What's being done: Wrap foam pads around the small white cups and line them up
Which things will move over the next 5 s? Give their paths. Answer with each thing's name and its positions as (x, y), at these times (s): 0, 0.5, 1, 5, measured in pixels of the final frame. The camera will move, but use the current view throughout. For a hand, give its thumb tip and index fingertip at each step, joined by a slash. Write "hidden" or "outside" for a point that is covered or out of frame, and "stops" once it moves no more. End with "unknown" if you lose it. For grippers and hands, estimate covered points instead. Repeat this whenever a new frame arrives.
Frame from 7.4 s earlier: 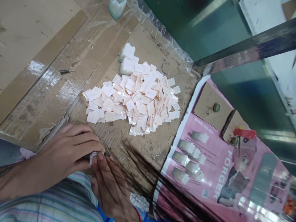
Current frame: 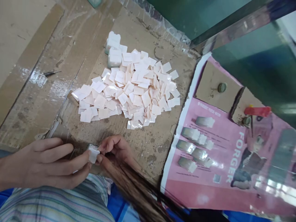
right hand: (95, 158)/(106, 151) (97, 160)/(108, 153) (93, 162)/(99, 153) unknown

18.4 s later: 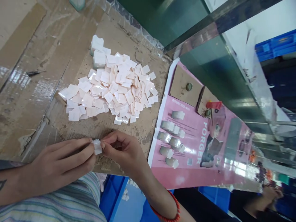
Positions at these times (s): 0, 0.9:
right hand: (100, 145)/(101, 146) (104, 156)/(97, 155)

